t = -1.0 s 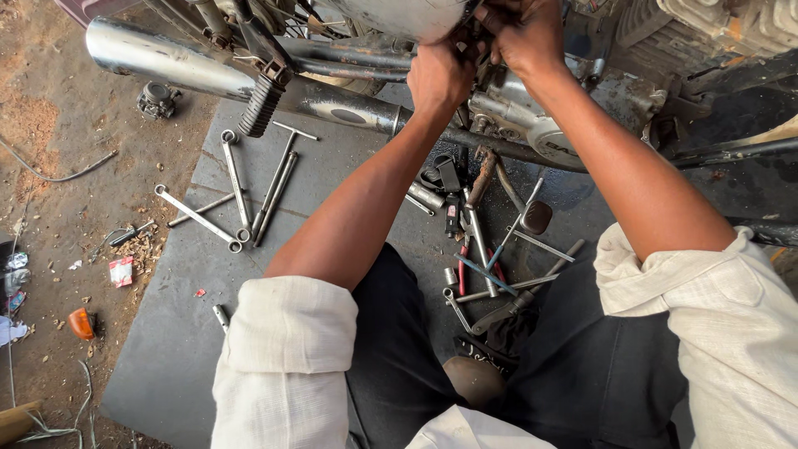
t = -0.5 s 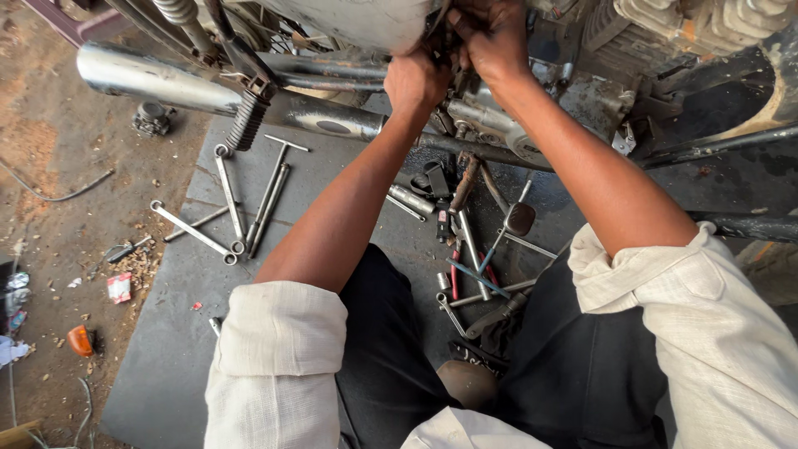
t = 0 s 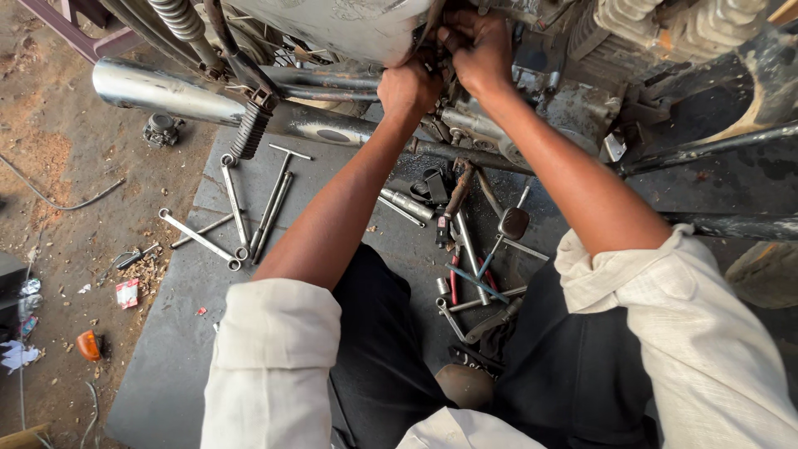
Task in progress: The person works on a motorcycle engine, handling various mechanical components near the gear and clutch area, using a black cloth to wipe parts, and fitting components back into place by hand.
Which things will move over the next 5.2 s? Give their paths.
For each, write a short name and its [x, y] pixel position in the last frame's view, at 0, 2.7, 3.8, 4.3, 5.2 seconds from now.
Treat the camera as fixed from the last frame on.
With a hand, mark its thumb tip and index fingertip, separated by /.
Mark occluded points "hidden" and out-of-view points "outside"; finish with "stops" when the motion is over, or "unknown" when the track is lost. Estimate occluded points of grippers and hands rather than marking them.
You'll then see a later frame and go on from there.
small dark metal engine fitting: [434, 57] [437, 71] [429, 80] [431, 79] [436, 83]
left hand: [440, 72]/[425, 66] [445, 73]/[427, 65] [445, 120]/[448, 104] [442, 113]/[438, 79] [440, 99]/[440, 84]

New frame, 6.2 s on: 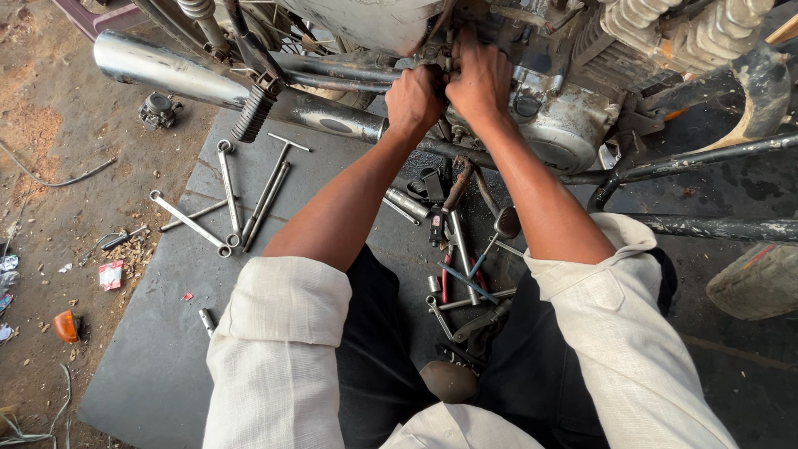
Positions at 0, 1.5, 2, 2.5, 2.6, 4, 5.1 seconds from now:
right hand: [467, 72]/[464, 47] [454, 73]/[462, 44] [459, 71]/[461, 46] [462, 66]/[459, 37] [459, 69]/[459, 36] [442, 87]/[454, 48] [450, 78]/[462, 61]

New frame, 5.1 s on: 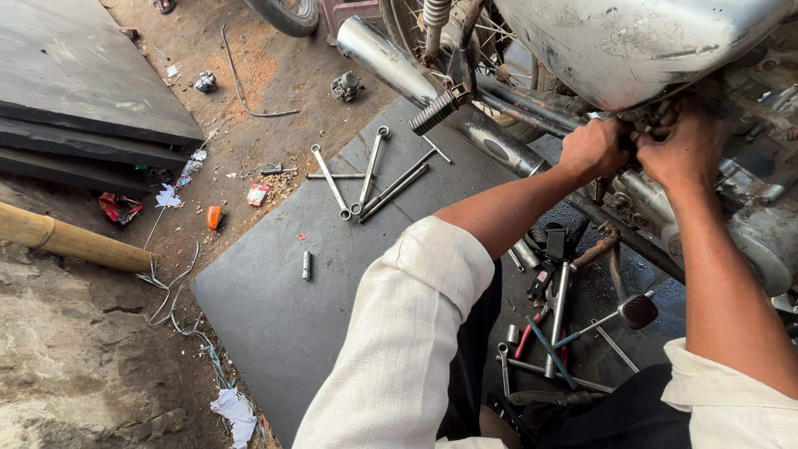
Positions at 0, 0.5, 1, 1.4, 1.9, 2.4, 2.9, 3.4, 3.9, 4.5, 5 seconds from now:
small dark metal engine fitting: [628, 135] [630, 131] [619, 133] [624, 131] [620, 134] [623, 137] [620, 136] [612, 133] [619, 140] [623, 139] [626, 135]
left hand: [629, 147]/[622, 141] [628, 141]/[609, 130] [634, 147]/[629, 137] [629, 148]/[622, 137] [624, 148]/[612, 137] [616, 149]/[607, 138] [620, 146]/[602, 138] [609, 142]/[594, 138] [617, 140]/[599, 138] [624, 144]/[609, 139] [628, 144]/[608, 134]
right hand: [641, 139]/[663, 127] [642, 136]/[661, 119] [664, 126]/[681, 113] [668, 129]/[683, 105] [667, 134]/[670, 128] [649, 150]/[639, 132] [641, 154]/[636, 136] [641, 155]/[628, 123] [633, 152]/[623, 132] [635, 156]/[628, 138] [646, 146]/[633, 131]

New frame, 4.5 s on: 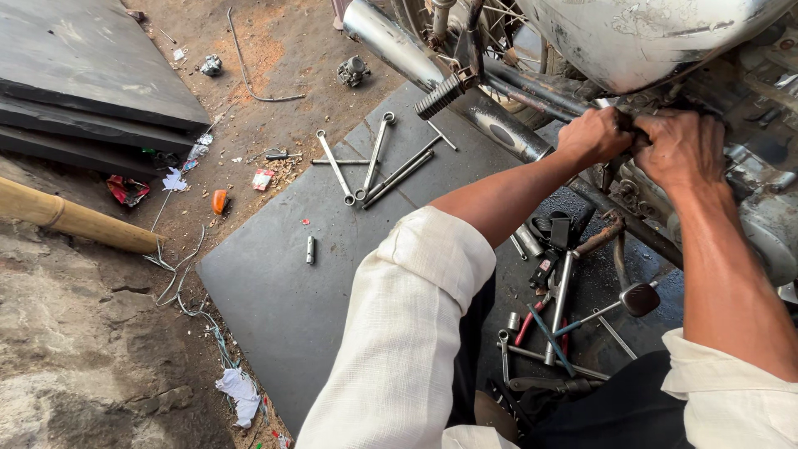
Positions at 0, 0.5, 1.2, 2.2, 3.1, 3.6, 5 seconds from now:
right hand: [642, 144]/[635, 126] [654, 134]/[641, 118] [646, 138]/[639, 115] [645, 125]/[640, 115] [638, 127]/[633, 113] [641, 127]/[639, 109] [646, 130]/[634, 122]

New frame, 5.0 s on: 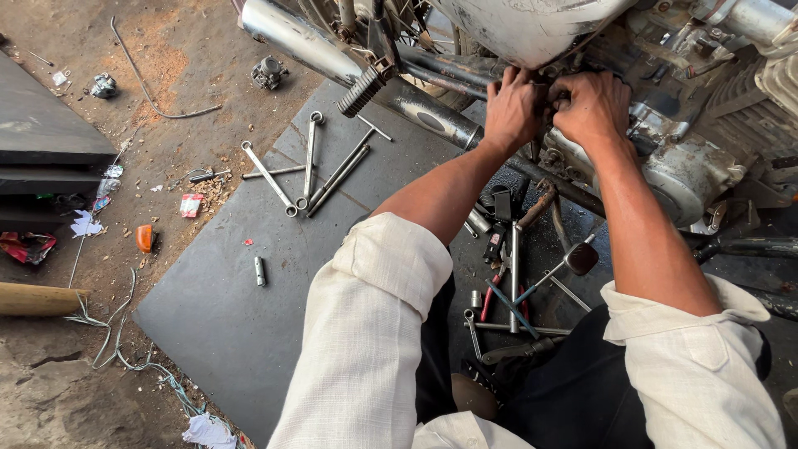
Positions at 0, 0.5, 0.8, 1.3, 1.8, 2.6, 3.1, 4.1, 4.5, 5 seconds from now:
left hand: [546, 109]/[543, 94] [545, 107]/[543, 96] [539, 112]/[545, 97] [562, 105]/[544, 90] [555, 112]/[544, 97] [535, 105]/[550, 96] [550, 105]/[557, 92] [560, 99]/[552, 96] [560, 100]/[551, 99] [542, 107]/[532, 98]
right hand: [565, 105]/[553, 98] [567, 108]/[559, 91] [561, 108]/[568, 63] [588, 67]/[594, 62] [593, 63]/[599, 62] [600, 74]/[599, 69] [608, 73]/[599, 68] [613, 68]/[603, 63] [614, 69]/[602, 65] [583, 85]/[587, 79]

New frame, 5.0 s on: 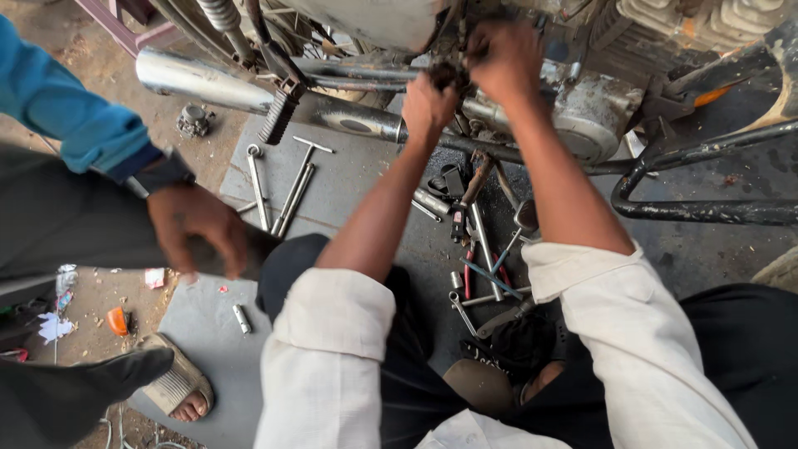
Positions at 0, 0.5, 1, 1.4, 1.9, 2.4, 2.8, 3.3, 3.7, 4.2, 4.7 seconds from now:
small dark metal engine fitting: [446, 76] [448, 69] [451, 73] [451, 70] [449, 66] [452, 58] [445, 70] [447, 76] [452, 67] [451, 77] [451, 76]
left hand: [449, 84]/[438, 78] [460, 81]/[457, 71] [458, 80]/[452, 67] [455, 85]/[456, 63] [459, 74]/[456, 59] [468, 68]/[460, 72] [463, 95]/[458, 97] [458, 84]/[451, 66] [465, 72]/[461, 72] [463, 80]/[458, 76] [455, 70]/[451, 78]
right hand: [475, 53]/[475, 47] [469, 54]/[486, 40] [466, 26]/[469, 21] [474, 24]/[469, 19] [470, 27]/[466, 22] [471, 28]/[468, 23] [471, 29]/[471, 22] [474, 29]/[471, 20] [475, 29]/[468, 22] [479, 40]/[471, 32] [483, 40]/[478, 39]

